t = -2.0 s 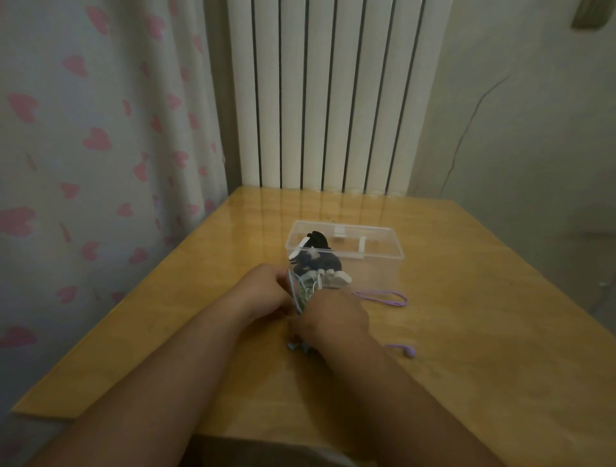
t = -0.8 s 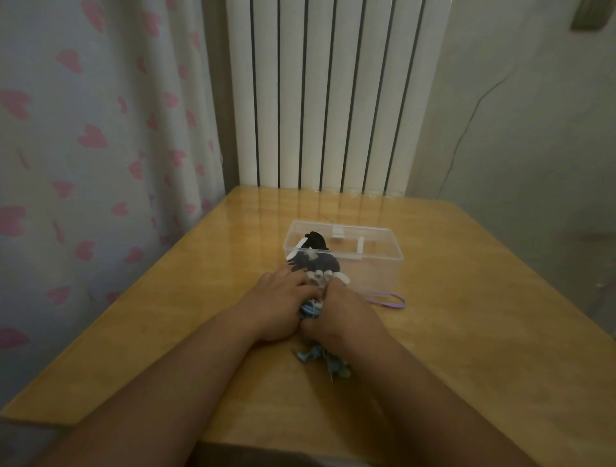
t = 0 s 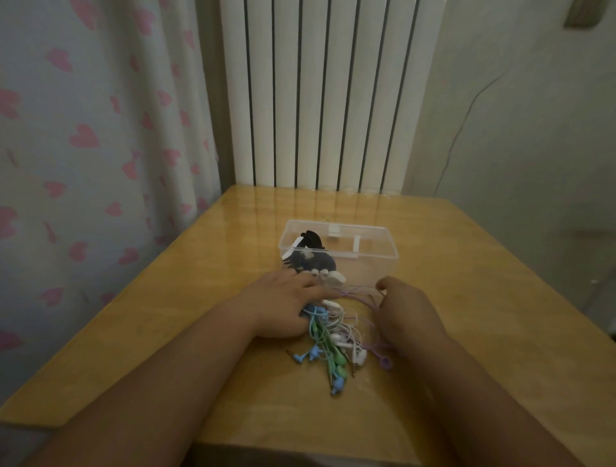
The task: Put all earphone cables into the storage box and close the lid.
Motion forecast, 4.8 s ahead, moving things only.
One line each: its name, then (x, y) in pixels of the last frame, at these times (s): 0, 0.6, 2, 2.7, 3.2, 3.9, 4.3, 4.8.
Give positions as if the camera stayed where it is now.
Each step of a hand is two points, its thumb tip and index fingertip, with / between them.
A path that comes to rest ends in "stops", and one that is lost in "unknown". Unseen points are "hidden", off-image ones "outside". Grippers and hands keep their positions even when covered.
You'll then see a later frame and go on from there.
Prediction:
bundle of colorful earphone cables: (332, 332) (331, 317) (344, 307) (348, 306) (350, 249) (342, 222) (342, 238) (334, 249)
left hand: (315, 312)/(342, 284) (323, 313)/(337, 290) (333, 310)/(339, 286) (324, 302)/(342, 281) (335, 261)/(335, 246) (331, 233)/(326, 224) (329, 248)/(329, 236) (339, 236)/(338, 222)
right hand: (388, 304)/(378, 289) (309, 328)/(354, 298) (354, 330)/(359, 307) (353, 307)/(357, 311) (368, 261)/(363, 255) (360, 229)/(357, 227) (345, 253)/(336, 222) (352, 255)/(354, 254)

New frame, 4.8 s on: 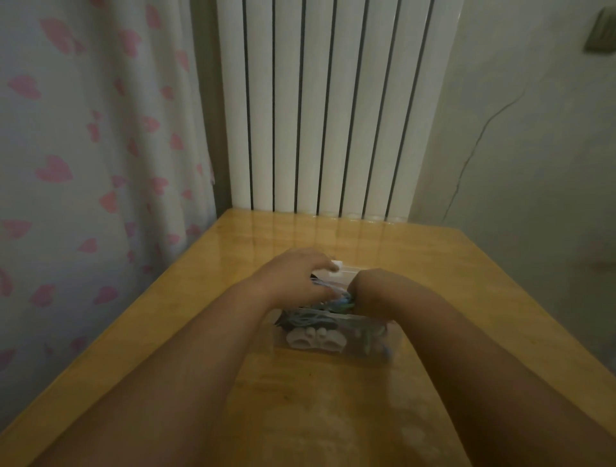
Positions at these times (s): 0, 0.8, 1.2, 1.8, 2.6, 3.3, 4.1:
bundle of colorful earphone cables: (334, 302) (327, 312) (327, 316) (334, 321) (329, 331) stops
clear storage box lid with white handle: (336, 276) (336, 276) (336, 276) (336, 276) (336, 276) (335, 276) (336, 252)
left hand: (340, 290)/(338, 270) (326, 289)/(332, 282) (323, 297)/(324, 297) (317, 309)/(322, 312) (319, 267)/(326, 268) (289, 266)/(290, 252) (290, 283)/(281, 260)
right hand: (354, 309)/(356, 305) (336, 294)/(352, 305) (343, 279)/(352, 274) (344, 311)/(355, 310) (357, 273)/(355, 277) (386, 273)/(385, 269) (382, 282)/(397, 255)

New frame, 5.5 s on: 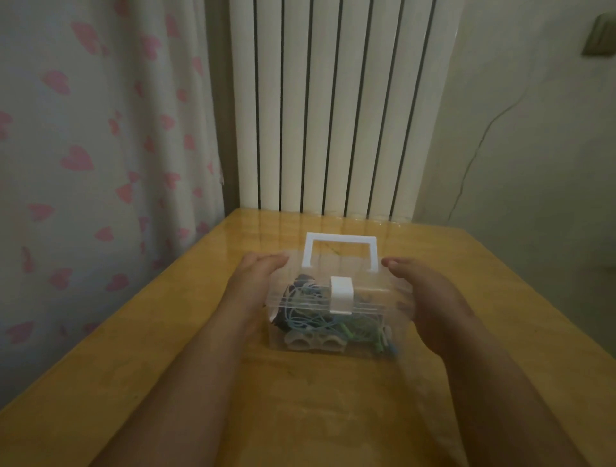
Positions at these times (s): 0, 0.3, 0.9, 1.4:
left hand: (286, 251)/(282, 257) (285, 260)/(276, 246) (328, 289)/(306, 266) (336, 313)/(310, 265)
right hand: (388, 265)/(379, 262) (374, 272)/(373, 256) (349, 285)/(357, 249) (339, 310)/(353, 260)

